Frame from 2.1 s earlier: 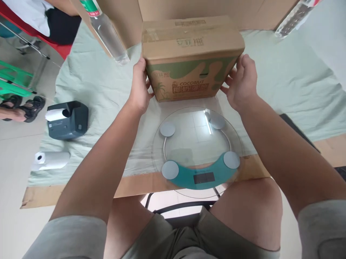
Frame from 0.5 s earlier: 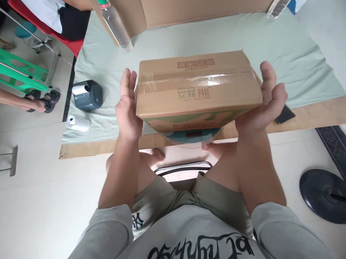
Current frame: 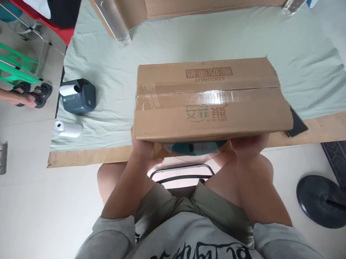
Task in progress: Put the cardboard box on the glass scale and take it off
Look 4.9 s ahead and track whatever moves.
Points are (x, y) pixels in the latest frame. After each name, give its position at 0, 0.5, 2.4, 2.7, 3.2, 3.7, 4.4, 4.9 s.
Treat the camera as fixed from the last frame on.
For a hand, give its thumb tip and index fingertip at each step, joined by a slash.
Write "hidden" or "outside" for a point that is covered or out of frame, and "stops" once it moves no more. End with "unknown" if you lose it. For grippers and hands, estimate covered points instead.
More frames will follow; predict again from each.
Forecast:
brown and green cardboard box: (208, 101) (207, 101) (193, 37) stops

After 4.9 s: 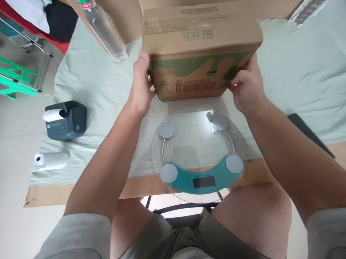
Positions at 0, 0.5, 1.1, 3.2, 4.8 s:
brown and green cardboard box: (198, 52) (243, 82) (228, 157) (223, 131) (231, 41)
right hand: (225, 69)/(233, 51) (295, 142)/(321, 99) (278, 201)/(291, 173) unknown

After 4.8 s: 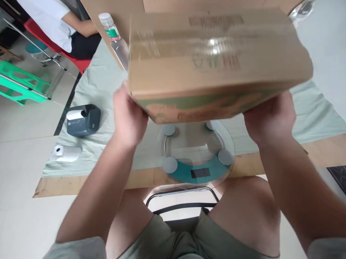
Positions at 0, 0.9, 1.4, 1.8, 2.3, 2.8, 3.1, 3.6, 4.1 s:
brown and green cardboard box: (214, 67) (194, 72) (194, 75) stops
right hand: (270, 86)/(252, 90) (225, 82)/(221, 80) (246, 139)/(252, 136) (244, 142)/(248, 138) (241, 167)/(230, 158) (231, 172)/(222, 161) (231, 171)/(222, 161) (234, 137)/(231, 137) (222, 90)/(226, 79)

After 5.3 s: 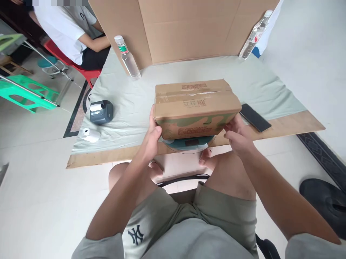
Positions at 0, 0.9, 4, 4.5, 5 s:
brown and green cardboard box: (195, 108) (181, 73) stops
left hand: (160, 124)/(167, 106) (142, 141)/(138, 155) (147, 76)/(152, 72) (143, 122)/(139, 136) (146, 127)/(139, 142)
right hand: (225, 135)/(222, 113) (230, 144)/(237, 141) (204, 92)/(203, 78) (226, 125)/(234, 123) (226, 125)/(234, 125)

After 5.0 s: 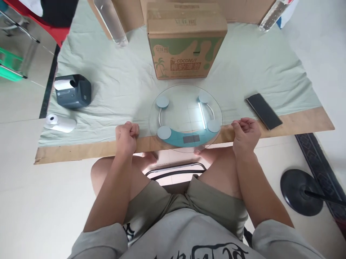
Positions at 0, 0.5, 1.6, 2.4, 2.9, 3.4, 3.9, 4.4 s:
brown and green cardboard box: (185, 40) (185, 40) (185, 40) (185, 40) (185, 40) (194, 31) (208, 100) (203, 106)
left hand: (134, 119)/(124, 137) (137, 121)/(124, 137) (138, 127)/(126, 137) (136, 122)/(124, 132) unknown
right hand: (233, 121)/(242, 121) (229, 120)/(236, 120) (231, 128)/(233, 121) (235, 117)/(246, 112) (212, 70)/(213, 44) (223, 63)/(226, 33) (239, 136)/(239, 110) (232, 135)/(232, 114)

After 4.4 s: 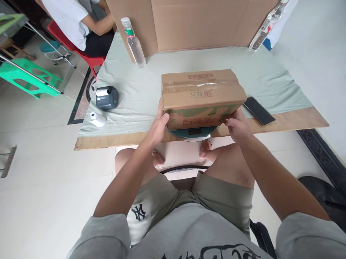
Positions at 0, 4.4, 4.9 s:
brown and green cardboard box: (201, 99) (199, 77) (188, 53)
left hand: (166, 111)/(173, 104) (165, 99)/(173, 85) (165, 57)/(169, 54)
right hand: (226, 122)/(225, 106) (242, 93)/(230, 74) (214, 56)/(206, 46)

